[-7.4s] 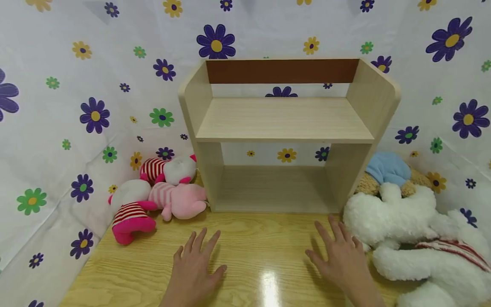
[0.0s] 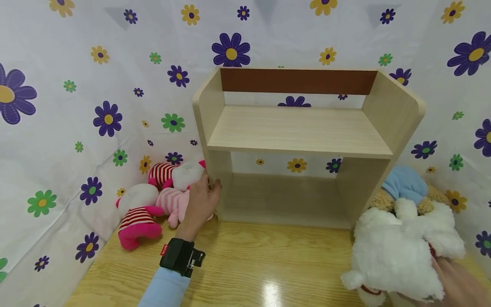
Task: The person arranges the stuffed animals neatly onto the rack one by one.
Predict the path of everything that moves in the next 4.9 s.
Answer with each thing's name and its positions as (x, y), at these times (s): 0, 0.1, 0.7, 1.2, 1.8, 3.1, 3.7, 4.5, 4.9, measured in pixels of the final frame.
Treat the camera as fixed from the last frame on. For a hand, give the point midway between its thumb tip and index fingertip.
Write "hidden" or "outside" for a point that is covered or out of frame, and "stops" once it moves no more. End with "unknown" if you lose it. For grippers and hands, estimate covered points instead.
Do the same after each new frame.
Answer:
white teddy bear in striped sweater: (397, 266) (384, 261) (330, 230) (311, 209) (292, 190) (255, 169) (250, 174) stops
right hand: (383, 264) (372, 259) (319, 224) (302, 206) (283, 186) (258, 160) (245, 175) (235, 199) (230, 213)

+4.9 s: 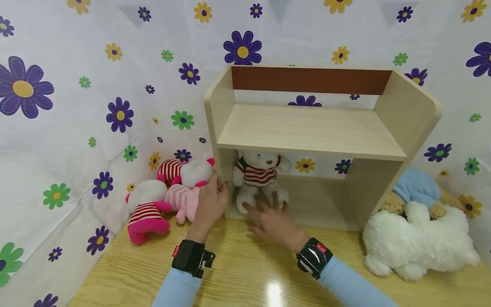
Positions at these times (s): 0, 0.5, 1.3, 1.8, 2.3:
right hand: (238, 211) (241, 206) (285, 225) (314, 231) (370, 222)

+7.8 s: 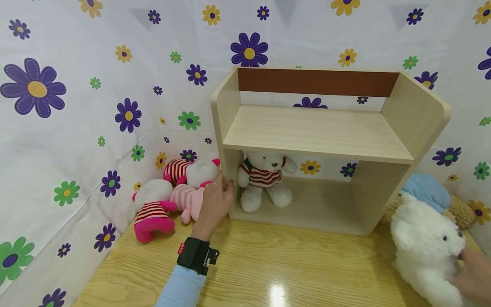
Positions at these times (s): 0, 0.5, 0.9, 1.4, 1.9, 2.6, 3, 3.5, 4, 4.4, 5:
plain white teddy bear: hidden hidden (402, 248) (370, 236) (346, 206) (333, 190) (325, 188) (317, 185) (310, 184) (304, 184) (302, 183)

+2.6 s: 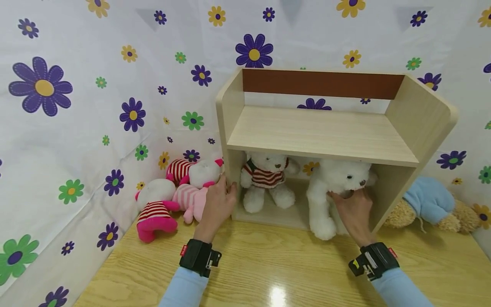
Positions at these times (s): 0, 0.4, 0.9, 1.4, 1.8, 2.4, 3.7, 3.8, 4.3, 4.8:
plain white teddy bear: (336, 192) (328, 189) (320, 187) (313, 186) (306, 185) stops
right hand: (325, 184) (318, 177) (313, 176) (305, 178) (300, 178) (301, 184) (323, 224) (335, 228) (417, 218) (416, 214)

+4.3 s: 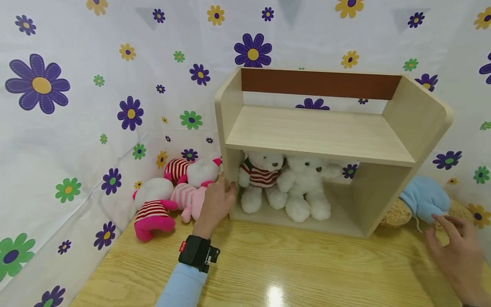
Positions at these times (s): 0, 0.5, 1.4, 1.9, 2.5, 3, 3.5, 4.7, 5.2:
brown teddy bear in blue hoodie: (424, 200) (424, 200) (428, 210) (439, 222) (431, 213) (428, 212) (431, 213) (436, 223) hidden
right hand: (413, 217) (413, 213) (423, 211) (446, 202) (413, 206) (413, 211) (416, 210) (430, 228) unknown

